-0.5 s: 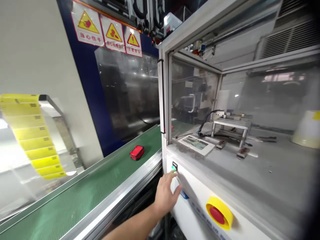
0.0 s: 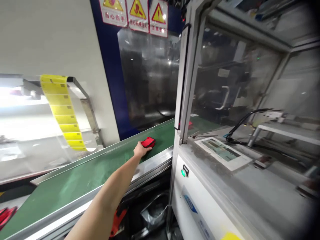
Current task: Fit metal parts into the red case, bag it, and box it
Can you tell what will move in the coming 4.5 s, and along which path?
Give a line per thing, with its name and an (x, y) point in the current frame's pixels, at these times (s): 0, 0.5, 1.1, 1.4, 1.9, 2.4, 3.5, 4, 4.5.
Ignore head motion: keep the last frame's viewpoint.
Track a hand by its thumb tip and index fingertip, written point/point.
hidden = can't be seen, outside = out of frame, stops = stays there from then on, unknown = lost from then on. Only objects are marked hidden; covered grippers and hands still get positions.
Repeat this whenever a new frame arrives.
red and black plastic case: (148, 143) outside hidden hidden hidden hidden hidden hidden hidden
left hand: (149, 143)/(144, 141) outside unknown

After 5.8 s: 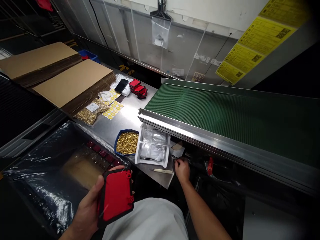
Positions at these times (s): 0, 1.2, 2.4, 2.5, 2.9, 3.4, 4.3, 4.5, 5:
red and black plastic case: (117, 196) (110, 215) (131, 221) (124, 237) (125, 217) (115, 196) (114, 220) (111, 231) (109, 236)
small metal clippers: (174, 160) (130, 185) (143, 165) (134, 173) (156, 179) (159, 205) (151, 184) (140, 202) (135, 207)
left hand: (107, 173)/(120, 165) (98, 189)/(118, 177) (125, 215)/(142, 186) (130, 232)/(145, 186) outside/(131, 174) (128, 218)/(119, 170) (113, 219)/(118, 192) (106, 239)/(117, 199) outside/(114, 202)
right hand: (176, 160)/(177, 161) (133, 192)/(129, 184) (144, 171)/(143, 167) (139, 179)/(138, 172) (155, 188)/(156, 176) (159, 222)/(163, 199) (151, 191)/(154, 180) (140, 210)/(147, 192) (135, 214)/(139, 198)

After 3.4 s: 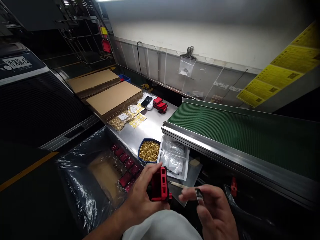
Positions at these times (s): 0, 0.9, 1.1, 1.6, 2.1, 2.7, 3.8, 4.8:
red and black plastic case: (160, 185) (162, 203) (162, 209) (161, 212) (161, 213) (162, 214) (162, 220) (160, 221)
small metal clippers: (199, 195) (186, 182) (184, 189) (181, 193) (180, 191) (179, 197) (180, 199) (178, 201)
left hand: (170, 205)/(163, 165) (157, 205)/(166, 179) (154, 219)/(168, 183) (147, 225)/(167, 184) (147, 227)/(168, 186) (147, 229)/(170, 187) (146, 237)/(171, 190) (144, 239)/(168, 192)
right hand: (202, 207)/(201, 192) (188, 187)/(188, 180) (187, 194)/(188, 184) (182, 198)/(183, 187) (185, 194)/(185, 186) (184, 212)/(183, 193) (186, 207)/(186, 194) (182, 211)/(181, 197)

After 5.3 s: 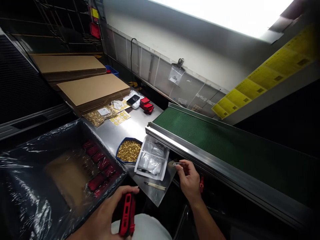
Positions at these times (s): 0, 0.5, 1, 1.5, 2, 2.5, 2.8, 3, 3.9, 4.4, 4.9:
red and black plastic case: (127, 215) (116, 210) (113, 213) (115, 208) (114, 220) (111, 227) (113, 226) (116, 218) (132, 196) (134, 199) (134, 187)
small metal clippers: (177, 164) (205, 154) (180, 167) (114, 193) (112, 200) (113, 200) (115, 197) (126, 189) (148, 169) (144, 171) (158, 166)
left hand: (120, 234)/(133, 189) (111, 188)/(115, 196) (116, 182)/(130, 186) (107, 174)/(128, 175) (110, 177)/(129, 181) (110, 176)/(123, 190) (113, 174)/(121, 194) (111, 172)/(128, 184) (129, 192)/(134, 176) (141, 213)/(136, 185) (130, 201)/(124, 184)
right hand: (179, 166)/(181, 162) (203, 155)/(207, 154) (180, 166)/(181, 170) (114, 202)/(114, 199) (116, 206)/(113, 206) (119, 205)/(112, 195) (124, 201)/(115, 191) (132, 197)/(124, 187) (153, 169)/(145, 173) (150, 169)/(143, 175) (161, 166)/(153, 170)

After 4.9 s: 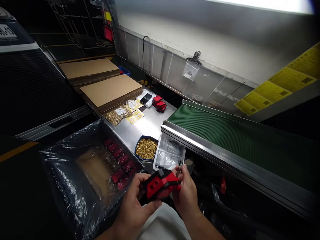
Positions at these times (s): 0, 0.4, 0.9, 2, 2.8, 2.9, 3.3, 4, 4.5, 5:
red and black plastic case: (161, 185) (168, 185) (166, 199) (141, 207) (119, 205) (120, 204) (122, 202) (141, 198) (138, 236) outside
small metal clippers: (181, 165) (187, 162) (180, 168) (190, 171) hidden hidden hidden hidden hidden hidden
small clear plastic bag: hidden hidden hidden hidden (168, 161) (168, 161) (167, 159) (158, 174) (159, 212) outside
left hand: (161, 198)/(151, 181) (159, 194)/(157, 187) (168, 185)/(168, 177) (143, 184)/(142, 185) (118, 186)/(123, 189) (116, 184)/(123, 188) (119, 185)/(127, 185) (142, 177)/(148, 187) (157, 221)/(150, 218) outside
right hand: (184, 165)/(175, 169) (192, 163)/(180, 167) (184, 170)/(174, 175) (190, 167)/(189, 168) (160, 157)/(161, 159) (160, 157)/(161, 159) (163, 154)/(164, 157) (160, 167)/(159, 168) (161, 211)/(159, 212) outside

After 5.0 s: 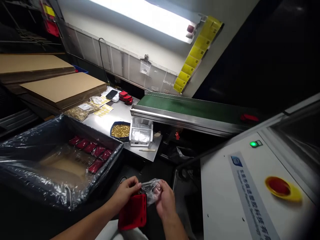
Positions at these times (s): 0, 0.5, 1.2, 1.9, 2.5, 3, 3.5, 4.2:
red and black plastic case: (133, 211) (143, 238) outside (127, 223) (126, 167) (126, 157) (134, 153) (135, 153)
small clear plastic bag: (151, 191) (158, 202) (143, 206) (142, 204) (127, 165) (127, 160) (134, 158) (136, 158)
left hand: (142, 183)/(137, 189) (156, 202)/(151, 214) (135, 210)/(133, 217) (130, 197)/(128, 207) (123, 153)/(120, 157) (124, 141)/(125, 147) (130, 143)/(129, 150) (134, 142)/(133, 149)
right hand: (160, 179)/(160, 185) (162, 210)/(158, 202) (151, 223)/(150, 230) (137, 230)/(138, 215) (135, 165)/(132, 176) (136, 153)/(134, 162) (147, 146)/(139, 151) (149, 148)/(141, 152)

